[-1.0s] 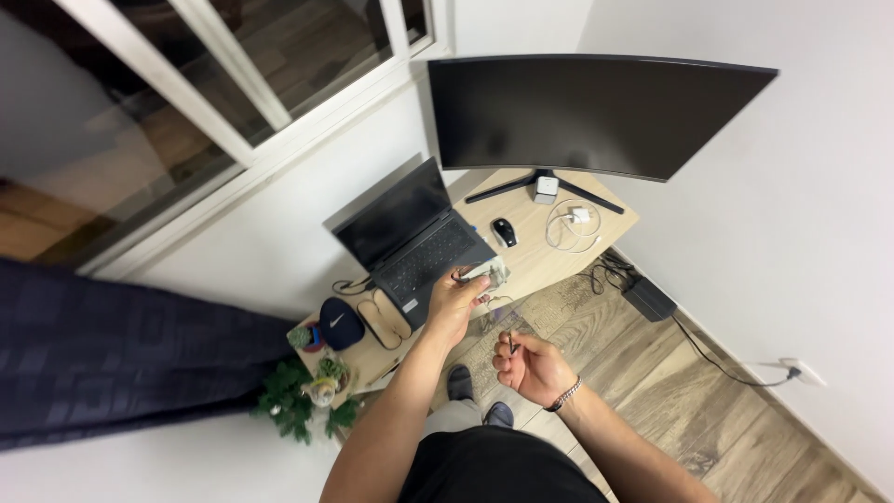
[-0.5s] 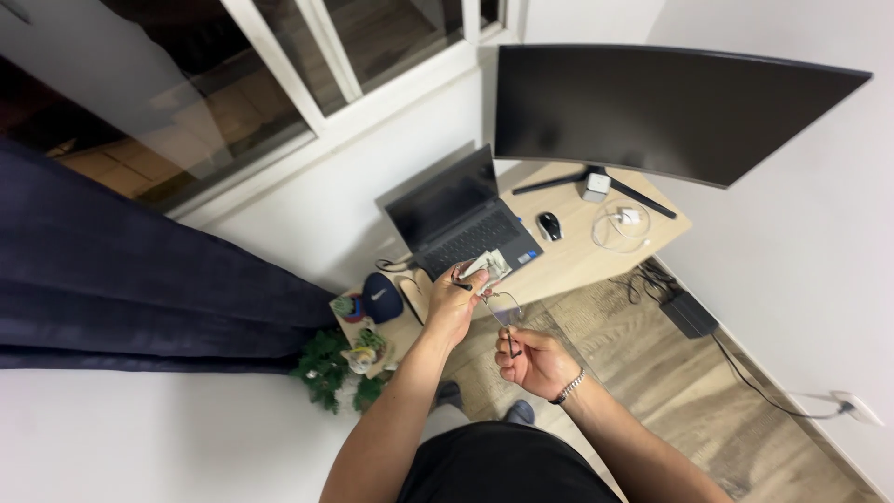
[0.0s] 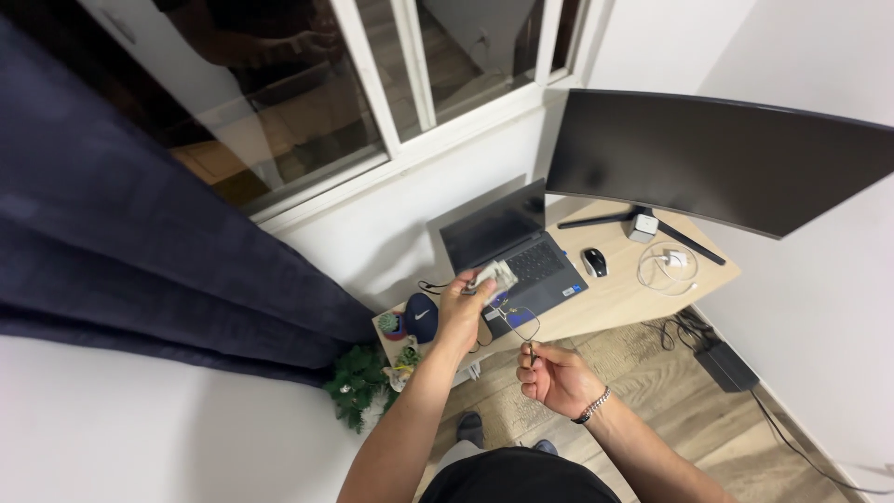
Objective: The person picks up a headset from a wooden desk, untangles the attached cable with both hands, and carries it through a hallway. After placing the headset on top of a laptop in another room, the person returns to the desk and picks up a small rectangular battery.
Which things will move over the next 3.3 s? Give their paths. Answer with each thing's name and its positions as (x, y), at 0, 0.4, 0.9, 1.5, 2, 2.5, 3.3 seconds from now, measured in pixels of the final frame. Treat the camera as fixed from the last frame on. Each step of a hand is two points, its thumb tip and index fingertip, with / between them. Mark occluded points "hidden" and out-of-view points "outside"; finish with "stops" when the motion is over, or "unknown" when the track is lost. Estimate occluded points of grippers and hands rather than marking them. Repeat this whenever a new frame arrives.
thin wire-frame eyeglasses: (511, 313) (502, 312) (522, 313) (531, 308) (535, 310) stops
pale patterned cleaning cloth: (496, 275) (487, 269) (510, 272) (521, 259) (526, 265) stops
left hand: (494, 282)/(487, 273) (486, 274)/(478, 262) (514, 279)/(507, 267) (523, 264)/(515, 255) (528, 270)/(519, 258) (535, 277)/(523, 261) (536, 270)/(522, 253)
right hand: (532, 345)/(531, 352) (521, 341)/(516, 348) (538, 341)/(531, 346) (546, 339)/(538, 343) (551, 341)/(544, 345) (555, 343)/(547, 348) (559, 345)/(552, 351)

